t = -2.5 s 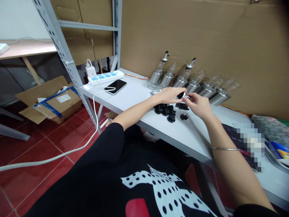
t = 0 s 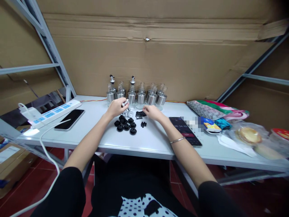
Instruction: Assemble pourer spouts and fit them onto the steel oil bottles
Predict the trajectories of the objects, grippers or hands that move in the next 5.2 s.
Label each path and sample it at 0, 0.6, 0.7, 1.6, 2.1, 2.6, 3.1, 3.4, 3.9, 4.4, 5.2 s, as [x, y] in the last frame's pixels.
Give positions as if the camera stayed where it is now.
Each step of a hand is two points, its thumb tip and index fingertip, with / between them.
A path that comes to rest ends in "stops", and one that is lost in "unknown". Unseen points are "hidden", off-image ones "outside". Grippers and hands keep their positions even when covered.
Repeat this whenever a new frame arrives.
silver metal pourer spout: [126, 103] [126, 103] [126, 103] [126, 105] [133, 110] [134, 109] [136, 108] [136, 107] [136, 108] [137, 107] [135, 106]
round black spout cap: [123, 105] [123, 104] [123, 105] [124, 107] [130, 111] [131, 109] hidden hidden hidden hidden hidden
small black spout tip: hidden hidden hidden hidden hidden hidden hidden hidden hidden [140, 108] [149, 129]
left hand: [128, 104]/[124, 107] [128, 104]/[124, 107] [128, 104]/[123, 107] [129, 106]/[124, 108] [136, 113]/[131, 112] [134, 111]/[133, 107] [138, 108]/[138, 109] [139, 109]/[136, 111] [139, 109]/[137, 110] [136, 108]/[137, 106] [135, 107]/[135, 106]
right hand: [143, 110]/[143, 112] [145, 109]/[144, 111] [145, 110]/[144, 111] [144, 111]/[143, 113] [134, 110]/[135, 109] [134, 109]/[136, 109] [138, 105]/[138, 111] [138, 105]/[138, 109] [138, 102]/[141, 110] [139, 105]/[146, 110] [142, 116]/[142, 119]

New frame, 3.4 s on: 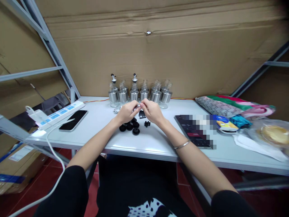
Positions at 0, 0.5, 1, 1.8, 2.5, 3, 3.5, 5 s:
small black spout tip: hidden hidden [142, 107] [153, 129] [153, 129] [154, 119] hidden [146, 122]
right hand: [140, 103]/[140, 108] [140, 101]/[143, 109] [141, 104]/[149, 109] [146, 115]/[145, 118] [148, 120]/[155, 123] [154, 124]/[153, 124] [154, 121]/[154, 122] [147, 120]/[147, 124]

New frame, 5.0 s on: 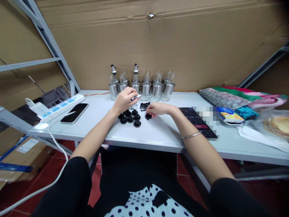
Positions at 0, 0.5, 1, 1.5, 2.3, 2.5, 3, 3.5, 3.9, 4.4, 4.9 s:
silver metal pourer spout: [137, 96] [137, 97] [137, 97] [138, 97] [138, 97] [139, 97] [139, 97] [138, 95] [140, 99] [140, 101] [138, 91]
left hand: [138, 97]/[138, 97] [139, 98]/[138, 97] [139, 98]/[138, 98] [139, 98]/[138, 98] [139, 98]/[139, 98] [141, 98]/[140, 97] [142, 98]/[139, 98] [137, 95]/[136, 93] [146, 105]/[142, 95] [144, 107]/[138, 104] [140, 78]/[135, 95]
right hand: [148, 112]/[148, 116] [145, 114]/[149, 116] [148, 113]/[147, 116] [145, 116]/[147, 115] [148, 112]/[149, 109] [143, 100]/[145, 100] [141, 95]/[142, 98] [140, 96]/[139, 95] [139, 93]/[143, 100] [139, 91]/[148, 105] [144, 82]/[145, 100]

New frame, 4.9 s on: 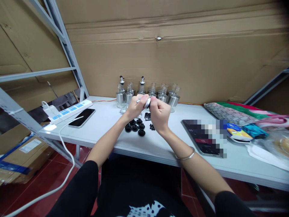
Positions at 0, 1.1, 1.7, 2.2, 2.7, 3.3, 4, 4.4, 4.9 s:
silver metal pourer spout: [146, 102] [138, 101] [138, 101] [130, 99] [134, 107] [135, 109] [136, 109] [136, 108] hidden
round black spout cap: [149, 104] [143, 102] [143, 102] [147, 102] [144, 108] [142, 115] [140, 119] [140, 121] [140, 121]
left hand: [149, 92]/[143, 106] [138, 92]/[139, 107] [136, 92]/[137, 107] [134, 98]/[133, 98] [134, 110]/[136, 105] [137, 109]/[137, 110] [137, 108]/[137, 108] stops
right hand: [153, 95]/[152, 111] [148, 103]/[147, 97] [143, 105]/[147, 103] [148, 104]/[144, 101] [145, 109]/[140, 107] [144, 115]/[140, 113] [143, 119]/[137, 117] [144, 114]/[137, 116] [148, 78]/[145, 78]

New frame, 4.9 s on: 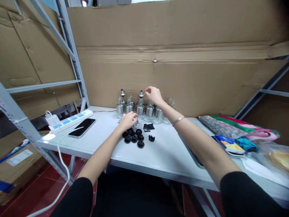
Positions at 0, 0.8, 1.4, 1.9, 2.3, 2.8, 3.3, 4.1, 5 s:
steel and glass oil bottle: [140, 109] [141, 88] [144, 107] [151, 108] [147, 113] [143, 115] [139, 110] [142, 110] [142, 110]
silver pourer spout with black cap: [141, 95] [148, 74] [146, 88] [151, 87] [153, 87] [153, 89] [148, 95] [150, 99] [145, 107]
black spout lever: [142, 91] [150, 69] [149, 81] [153, 79] [151, 79] [150, 88] [148, 94] [151, 97] [147, 106]
left hand: [137, 119]/[138, 118] [137, 112]/[136, 104] [149, 115]/[141, 105] [154, 121]/[150, 112] [141, 128]/[152, 119] [144, 128]/[151, 119] [144, 118]/[144, 113] [128, 106]/[125, 104] [149, 121]/[144, 111]
right hand: [147, 93]/[144, 92] [148, 70]/[146, 69] [148, 77]/[139, 84] [152, 75]/[145, 86] [155, 70]/[146, 85] [151, 82]/[152, 86] [139, 99]/[141, 96] [145, 99]/[146, 98] [140, 107]/[143, 108]

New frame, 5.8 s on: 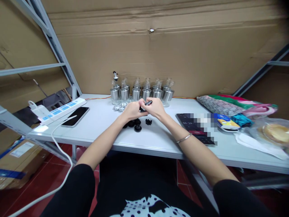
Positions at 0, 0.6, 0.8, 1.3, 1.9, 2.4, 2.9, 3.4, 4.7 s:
silver pourer spout with black cap: [144, 107] [141, 109] [141, 109] [140, 110] [139, 106] stops
black spout lever: [149, 103] hidden hidden hidden [145, 103] [150, 109] [150, 110] [152, 110] [148, 112]
left hand: [147, 112]/[144, 109] [145, 110]/[141, 110] [144, 109]/[141, 109] [144, 110]/[141, 111] [141, 107]/[138, 109] [138, 104]/[135, 105] stops
right hand: [140, 102]/[149, 107] [140, 102]/[143, 107] [139, 101]/[140, 106] [142, 99]/[143, 110] [144, 90]/[144, 104] [150, 111]/[151, 113] [152, 109]/[149, 110] [155, 109]/[154, 109] [151, 113]/[149, 114]

